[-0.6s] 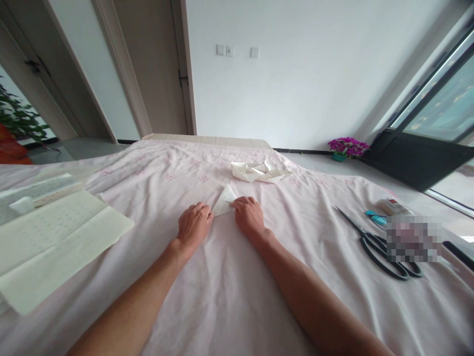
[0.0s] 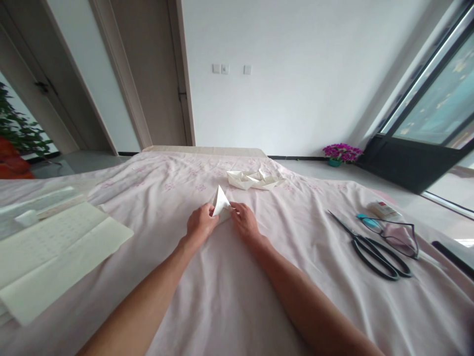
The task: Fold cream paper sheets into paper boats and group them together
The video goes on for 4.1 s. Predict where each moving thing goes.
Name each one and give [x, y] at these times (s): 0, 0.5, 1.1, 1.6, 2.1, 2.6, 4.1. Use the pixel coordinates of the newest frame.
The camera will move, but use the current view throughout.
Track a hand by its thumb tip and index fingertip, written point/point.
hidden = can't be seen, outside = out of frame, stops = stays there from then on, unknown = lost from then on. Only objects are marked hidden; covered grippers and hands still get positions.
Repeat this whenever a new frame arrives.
folded cream paper sheet: [221, 205] [221, 203] [208, 209] [214, 208] [216, 212] [218, 212] [213, 228]
left hand: [217, 216]/[216, 214] [220, 223]/[221, 223] [209, 215]/[206, 207] [215, 215]/[214, 207] [212, 215]/[211, 204] [213, 214]/[212, 204] [202, 224]/[215, 215]
right hand: [230, 208]/[228, 204] [224, 207]/[219, 202] [219, 208]/[219, 202] [215, 209]/[219, 197] [223, 215]/[219, 216] [222, 213]/[220, 213] [222, 224]/[211, 214]

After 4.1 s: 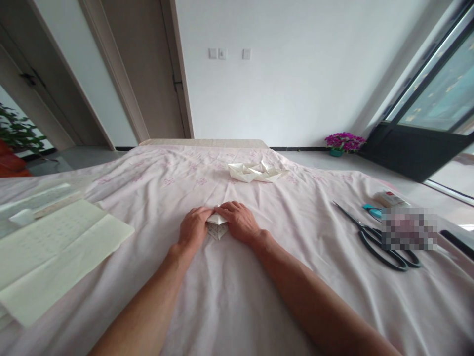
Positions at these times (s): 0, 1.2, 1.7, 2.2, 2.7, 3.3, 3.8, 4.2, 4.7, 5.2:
left hand: [205, 219]/[218, 210] [202, 230]/[215, 221] [202, 235]/[217, 225] [216, 233]/[222, 231] [182, 216]/[197, 209] [201, 221]/[207, 217] [207, 239]/[212, 219] [219, 232]/[223, 224] [217, 230]/[223, 226] [217, 227]/[220, 212]
right hand: [225, 219]/[214, 209] [226, 231]/[216, 228] [223, 218]/[211, 211] [225, 215]/[224, 211] [218, 226]/[222, 227] [223, 214]/[218, 203] [222, 217]/[217, 214] [233, 210]/[229, 206] [233, 211]/[225, 202] [232, 216]/[217, 207]

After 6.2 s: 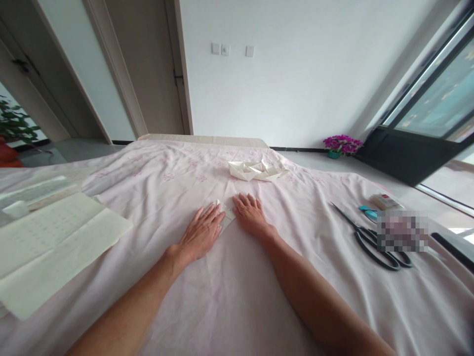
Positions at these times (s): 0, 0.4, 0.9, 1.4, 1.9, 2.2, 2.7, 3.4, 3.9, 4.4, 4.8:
folded cream paper sheet: [225, 217] [225, 213] [222, 210] [217, 212] [211, 214] [214, 214] [216, 214] [213, 208] [211, 213] stops
left hand: [220, 227]/[226, 214] [221, 228]/[225, 214] [221, 228]/[225, 213] [222, 231]/[224, 218] [222, 244]/[226, 225] [221, 235]/[228, 236] [204, 222]/[211, 218] [205, 218]/[210, 213] [202, 215]/[207, 212] [197, 215]/[201, 214] [196, 215]/[199, 214]
right hand: [235, 209]/[234, 198] [224, 221]/[231, 202] [226, 213]/[223, 200] [218, 215]/[214, 202] [219, 211]/[216, 200] [221, 206]/[216, 197] [227, 204]/[223, 205] [235, 212]/[221, 203] [222, 212]/[216, 210] [226, 208]/[226, 210] [223, 212]/[224, 211]

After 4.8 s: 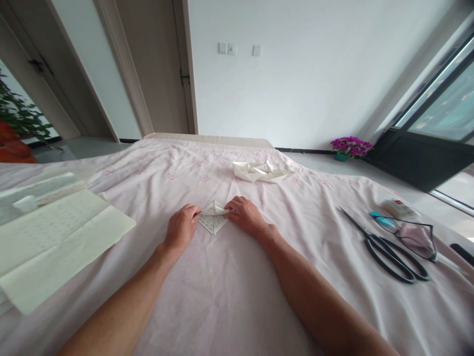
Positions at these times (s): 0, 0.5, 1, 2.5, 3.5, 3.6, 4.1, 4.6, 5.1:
left hand: [199, 215]/[202, 215] [193, 217]/[197, 210] [200, 213]/[199, 217] [199, 213]/[196, 217] [205, 220]/[222, 213] [207, 220]/[220, 212] [197, 224]/[216, 211] [196, 218]/[201, 223] [214, 221]/[216, 205]
right hand: [226, 214]/[227, 213] [227, 210]/[230, 212] [226, 208]/[231, 212] [224, 208]/[232, 210] [222, 212]/[221, 214] [219, 218]/[219, 218] [218, 228]/[224, 211] [225, 225]/[232, 214] [230, 218]/[233, 209]

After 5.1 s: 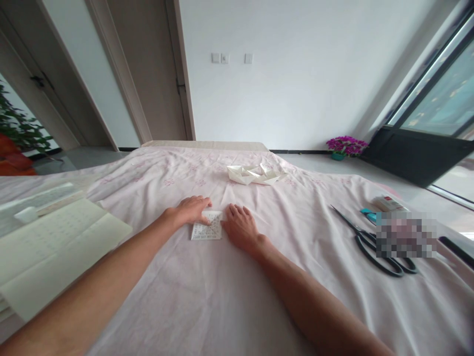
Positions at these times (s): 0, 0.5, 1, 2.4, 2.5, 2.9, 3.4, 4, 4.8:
folded cream paper sheet: [207, 225] [214, 206] [217, 213] [219, 212] [218, 212] [219, 213] [219, 211] [225, 209] [220, 213]
left hand: [208, 224]/[211, 209] [206, 206]/[203, 204] [206, 214]/[213, 209] [208, 212]/[205, 215] [208, 212]/[205, 215] [207, 212]/[204, 214] [207, 212]/[211, 207] [219, 226]/[226, 214] [214, 229]/[217, 212]
right hand: [223, 221]/[226, 212] [220, 213]/[223, 197] [229, 212]/[224, 213] [230, 211]/[234, 213] [230, 211]/[234, 213] [230, 211]/[234, 213] [231, 210]/[234, 212] [230, 211]/[231, 209] [226, 230]/[227, 213]

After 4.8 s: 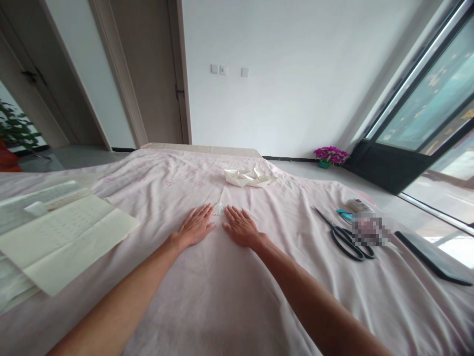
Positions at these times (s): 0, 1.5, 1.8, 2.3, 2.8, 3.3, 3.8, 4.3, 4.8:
folded cream paper sheet: [219, 210] [216, 201] [212, 202] [212, 201] [211, 201] [210, 201] [209, 201] [209, 205] [212, 212]
left hand: [214, 224]/[216, 209] [208, 204]/[206, 204] [212, 206]/[209, 203] [211, 207]/[208, 200] [213, 208]/[209, 200] [213, 208]/[210, 199] [212, 207]/[211, 198] [209, 208]/[207, 193] [206, 209]/[209, 197]
right hand: [224, 224]/[225, 210] [223, 209]/[222, 194] [219, 213]/[217, 194] [219, 209]/[218, 196] [217, 211]/[217, 196] [217, 209]/[216, 196] [218, 210]/[214, 196] [216, 211]/[213, 195] [221, 213]/[217, 203]

